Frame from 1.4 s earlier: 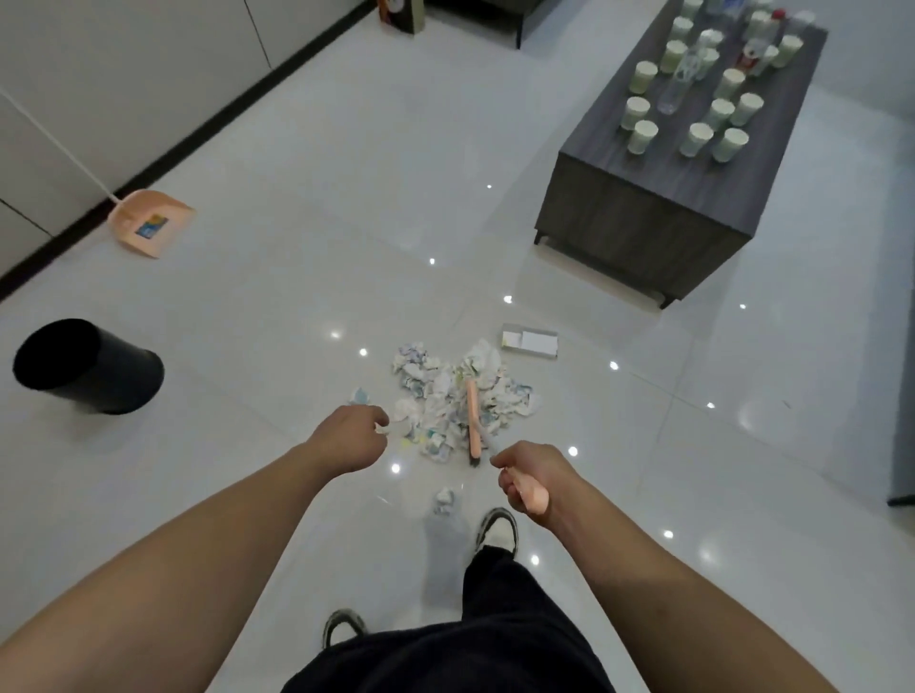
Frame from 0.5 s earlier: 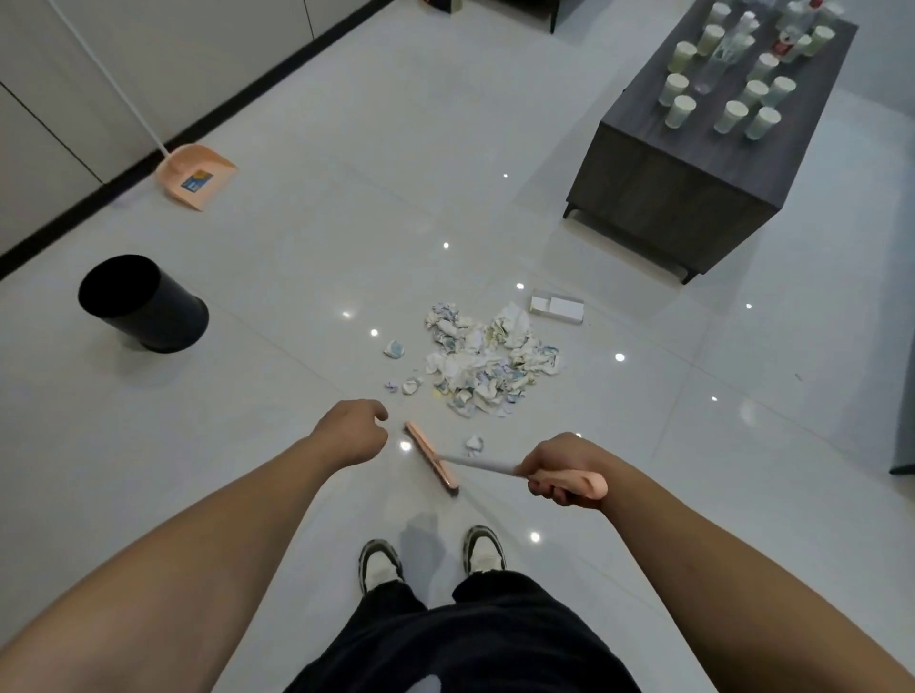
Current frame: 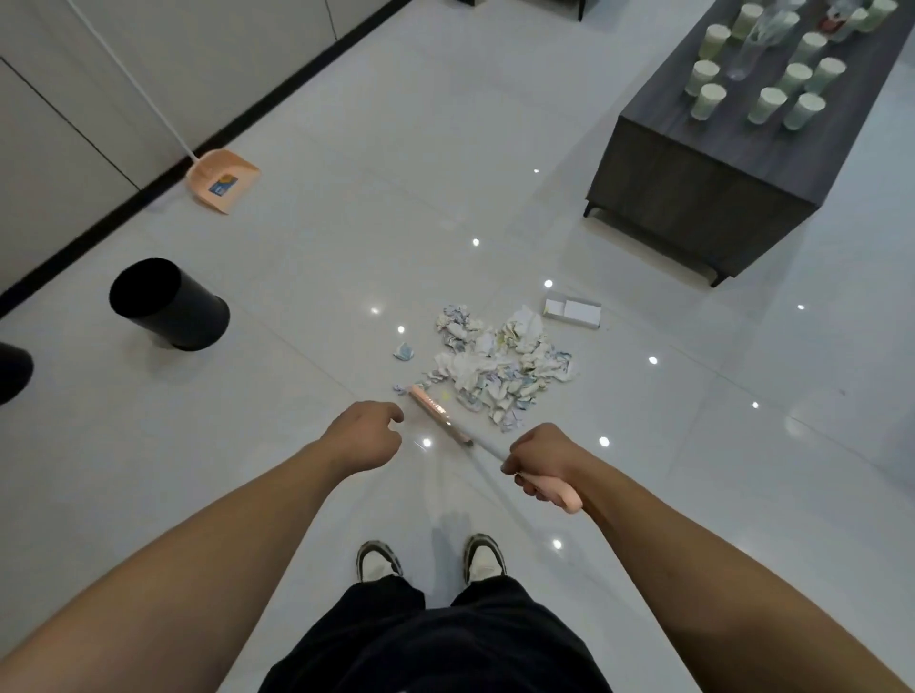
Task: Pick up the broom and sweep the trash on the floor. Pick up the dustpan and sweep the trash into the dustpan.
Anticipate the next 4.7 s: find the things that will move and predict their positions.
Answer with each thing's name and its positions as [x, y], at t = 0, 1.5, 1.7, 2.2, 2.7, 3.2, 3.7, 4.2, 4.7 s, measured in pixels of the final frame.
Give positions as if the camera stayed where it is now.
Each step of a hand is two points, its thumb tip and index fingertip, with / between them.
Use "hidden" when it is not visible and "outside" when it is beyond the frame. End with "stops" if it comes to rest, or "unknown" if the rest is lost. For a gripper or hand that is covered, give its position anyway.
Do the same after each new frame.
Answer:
peach broom with grey shaft: [483, 444] [116, 125] [122, 64] [126, 10] outside outside [299, 12] [351, 152] [368, 211]
peach long-handled dustpan: [220, 180] [220, 180] [220, 180] [220, 180] outside outside outside [361, 59] [412, 108]
left hand: [387, 431]/[399, 411] [35, 173]/[55, 176] [18, 97]/[32, 99] [39, 6]/[47, 10] outside outside outside [378, 25]/[374, 21] [454, 80]/[450, 71]
right hand: [511, 473]/[517, 468] [116, 135]/[141, 148] [129, 98]/[159, 108] [136, 25]/[132, 28] outside outside [277, 29]/[277, 31] [319, 148]/[324, 155] [342, 200]/[338, 196]

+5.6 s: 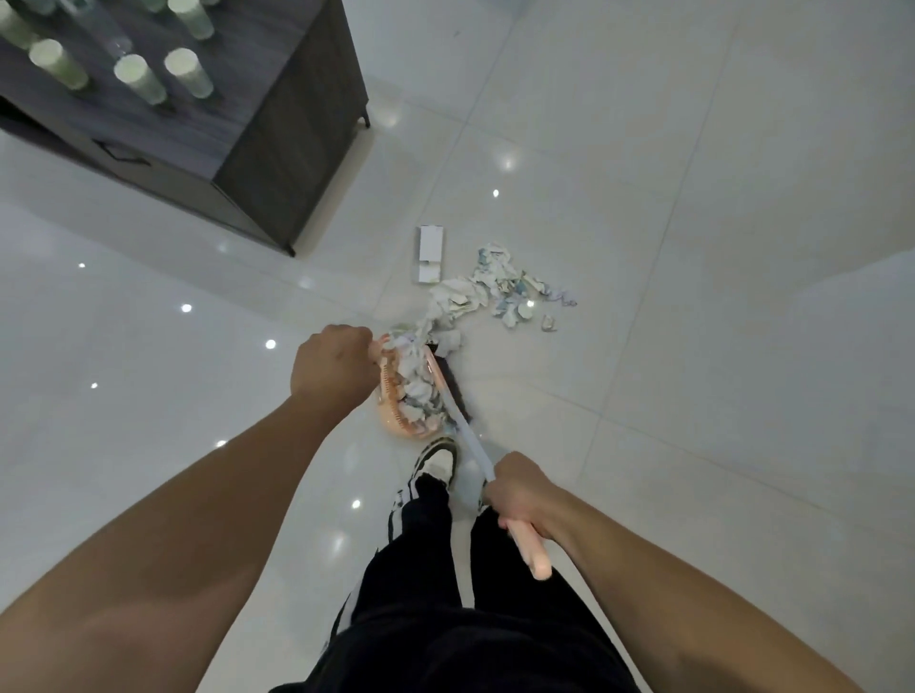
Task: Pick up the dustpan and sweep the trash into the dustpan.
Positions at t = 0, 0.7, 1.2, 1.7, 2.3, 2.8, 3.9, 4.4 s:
peach broom with grey shaft: [473, 443] [448, 450] [418, 398] [472, 308] [477, 275] [348, 346] [163, 588] outside
peach long-handled dustpan: [402, 397] [398, 390] [344, 413] [297, 399] [303, 381] [301, 381] [295, 391] [408, 442]
pile of crumpled paper scraps: [436, 350] [415, 352] [332, 365] [287, 326] [327, 265] [235, 310] [75, 532] outside
small white box: [429, 254] [429, 254] [429, 254] [429, 254] [429, 254] [221, 198] [95, 426] hidden
left hand: [360, 358]/[354, 365] [282, 347]/[265, 374] [123, 403]/[109, 414] [94, 390]/[90, 409] [146, 285]/[131, 296] [85, 305]/[82, 318] [4, 488]/outside outside
right hand: [493, 497]/[496, 494] [467, 488]/[474, 491] [433, 422]/[435, 426] [472, 339]/[474, 343] [482, 312]/[480, 313] [369, 388]/[370, 381] [182, 666]/[184, 668] outside

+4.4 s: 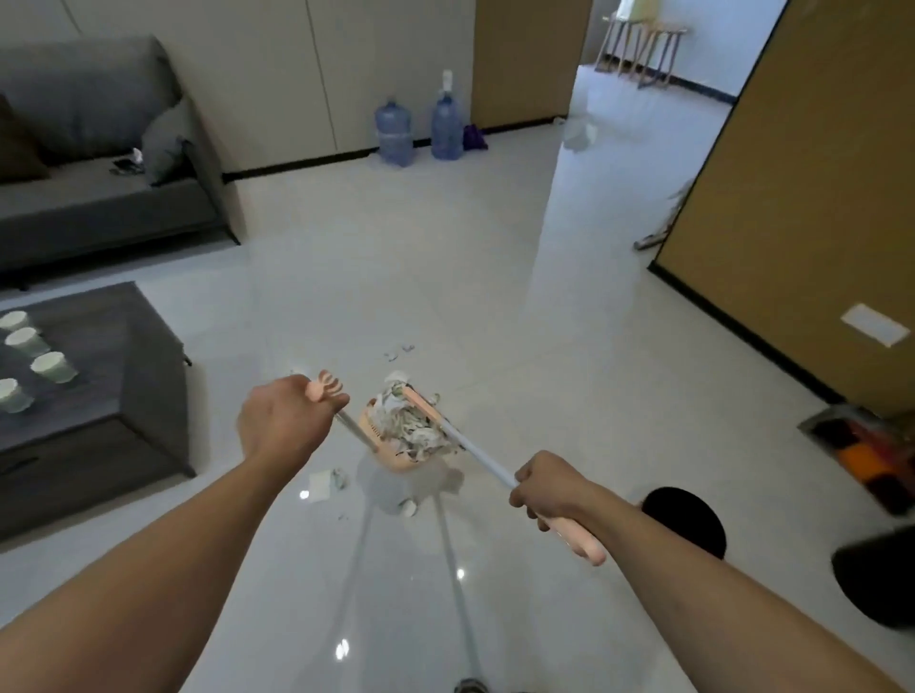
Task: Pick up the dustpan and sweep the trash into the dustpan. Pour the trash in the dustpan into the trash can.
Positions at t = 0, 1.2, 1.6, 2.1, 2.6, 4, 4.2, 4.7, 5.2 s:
peach broom with grey shaft: [483, 457] [750, 631] [789, 675] outside outside outside outside outside [799, 655]
peach long-handled dustpan: [392, 436] [678, 480] [706, 490] [724, 506] [746, 496] [782, 512] [781, 527] [787, 523] [687, 439]
pile of crumpled paper scraps: [409, 421] [731, 504] [767, 524] [812, 571] [825, 556] [795, 564] [793, 586] [677, 534] [677, 534]
left hand: [344, 389]/[319, 411] [664, 413]/[638, 413] [689, 431]/[664, 424] [704, 457]/[679, 446] [688, 460]/[680, 458] [660, 492]/[665, 498] [649, 504]/[655, 512] [682, 485]/[657, 483] [602, 418]/[598, 415]
right hand: [522, 504]/[525, 500] outside outside outside outside outside outside outside outside

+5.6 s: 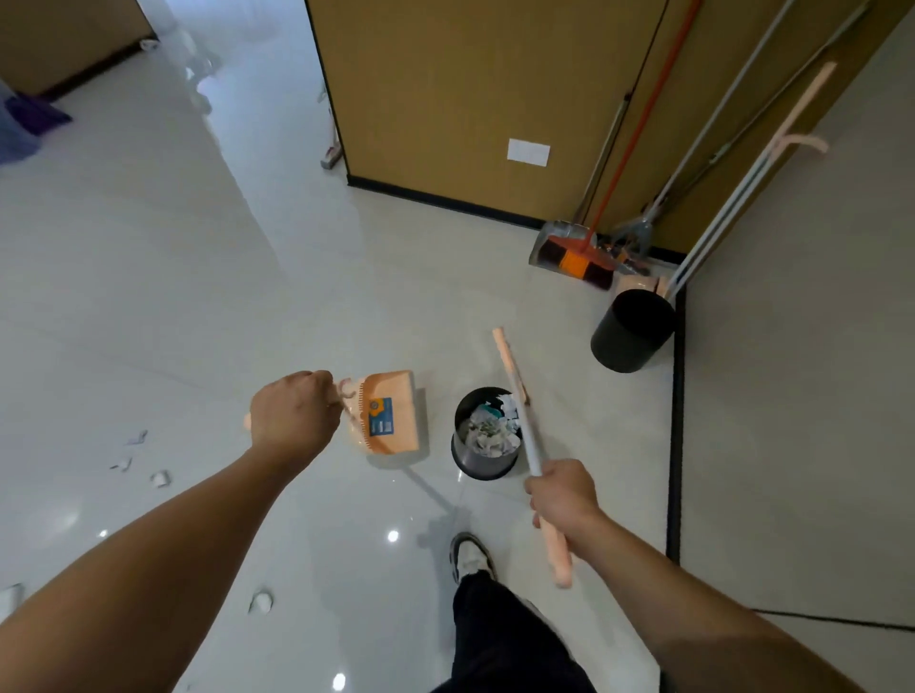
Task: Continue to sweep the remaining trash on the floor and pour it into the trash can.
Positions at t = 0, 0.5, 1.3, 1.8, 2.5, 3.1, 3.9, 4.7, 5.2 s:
peach broom with grey shaft: [530, 443] [485, 446] [567, 451] [599, 388] [521, 347] [430, 419] [412, 395] [393, 473] [384, 410]
peach long-handled dustpan: [383, 413] [382, 448] [397, 439] [461, 411] [438, 406] [389, 436] [314, 486] [306, 525] [302, 521]
left hand: [327, 401]/[315, 409] [326, 404]/[320, 408] [342, 399]/[332, 405] [395, 397]/[382, 413] [362, 430]/[351, 443] [310, 480]/[303, 498] [227, 544]/[226, 567] [223, 568]/[222, 579] [220, 570]/[218, 590]
right hand: [534, 488]/[533, 485] [493, 496]/[486, 497] [574, 492]/[579, 495] [613, 405]/[615, 409] [534, 360]/[533, 361] [459, 427]/[459, 426] [435, 414]/[435, 418] [443, 478]/[435, 482] [410, 431]/[412, 428]

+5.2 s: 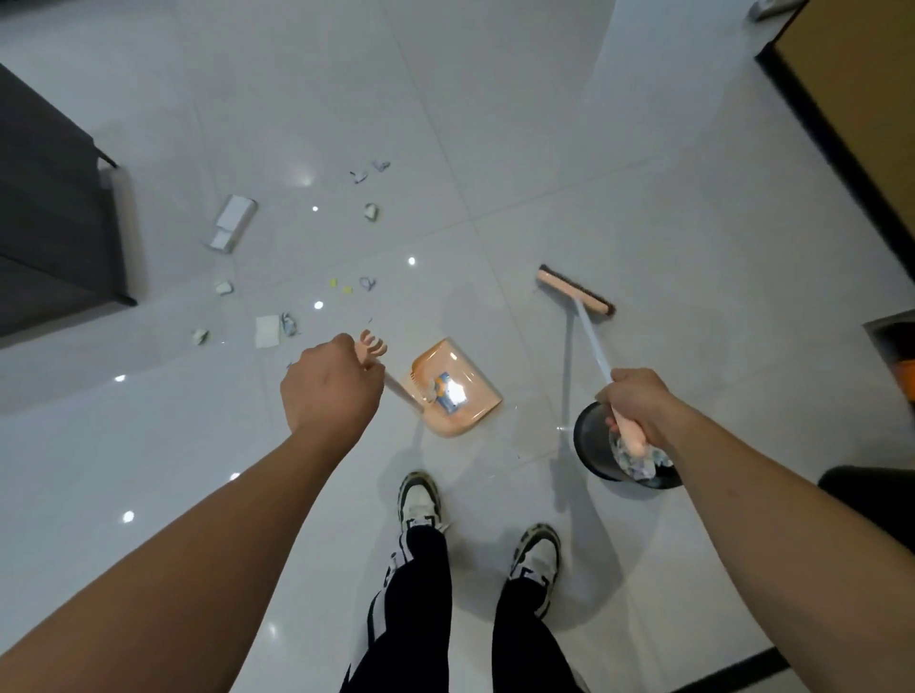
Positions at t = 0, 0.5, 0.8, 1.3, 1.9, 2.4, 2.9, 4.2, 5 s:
peach broom with grey shaft: [598, 353] [579, 480] [634, 479] [868, 597] outside outside outside outside outside
peach long-handled dustpan: [450, 387] [455, 409] [469, 434] [542, 496] [715, 599] outside outside [772, 644] outside
left hand: [363, 360]/[350, 374] [385, 363]/[380, 365] [369, 400]/[357, 409] [460, 431]/[446, 441] [626, 523]/[602, 550] [617, 599]/[588, 621] [575, 638]/[551, 659] [672, 601]/[666, 627] [521, 654]/[499, 675]
right hand: [604, 400]/[605, 395] [650, 540]/[635, 500] [683, 544]/[668, 521] [865, 684]/[884, 662] outside outside outside outside outside

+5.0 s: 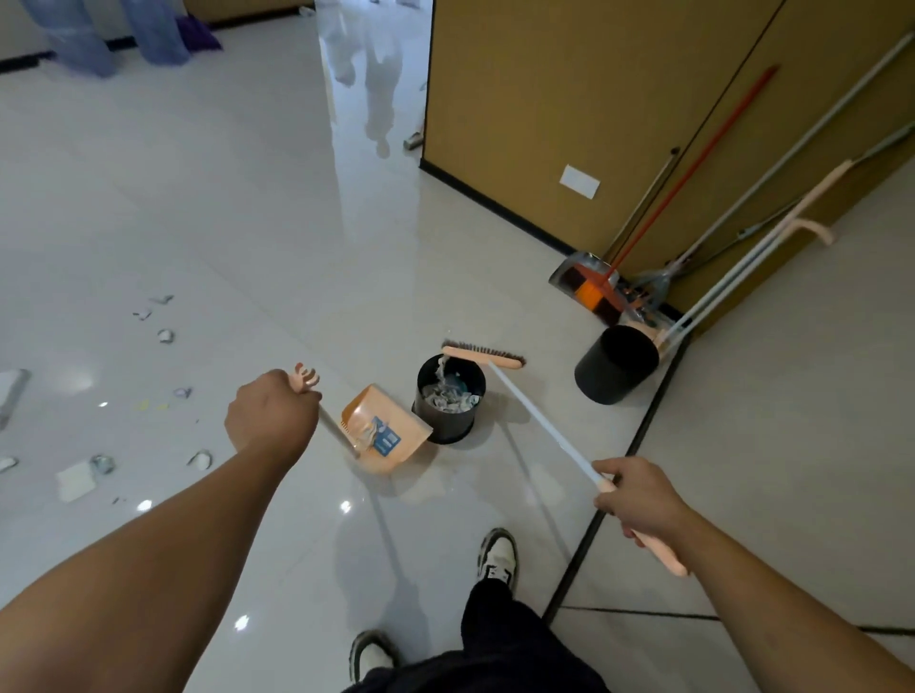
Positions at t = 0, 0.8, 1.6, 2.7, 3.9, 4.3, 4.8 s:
peach broom with grey shaft: [558, 436] [547, 466] [423, 407] [219, 403] outside outside outside
peach long-handled dustpan: [380, 430] [357, 426] [265, 443] [70, 502] outside outside outside
left hand: [307, 392]/[297, 405] [292, 384]/[280, 395] [153, 421]/[141, 437] outside outside outside outside
right hand: [605, 503]/[596, 466] [600, 531]/[588, 492] [467, 450]/[462, 421] [258, 421]/[262, 416] [23, 440]/[44, 433] outside outside

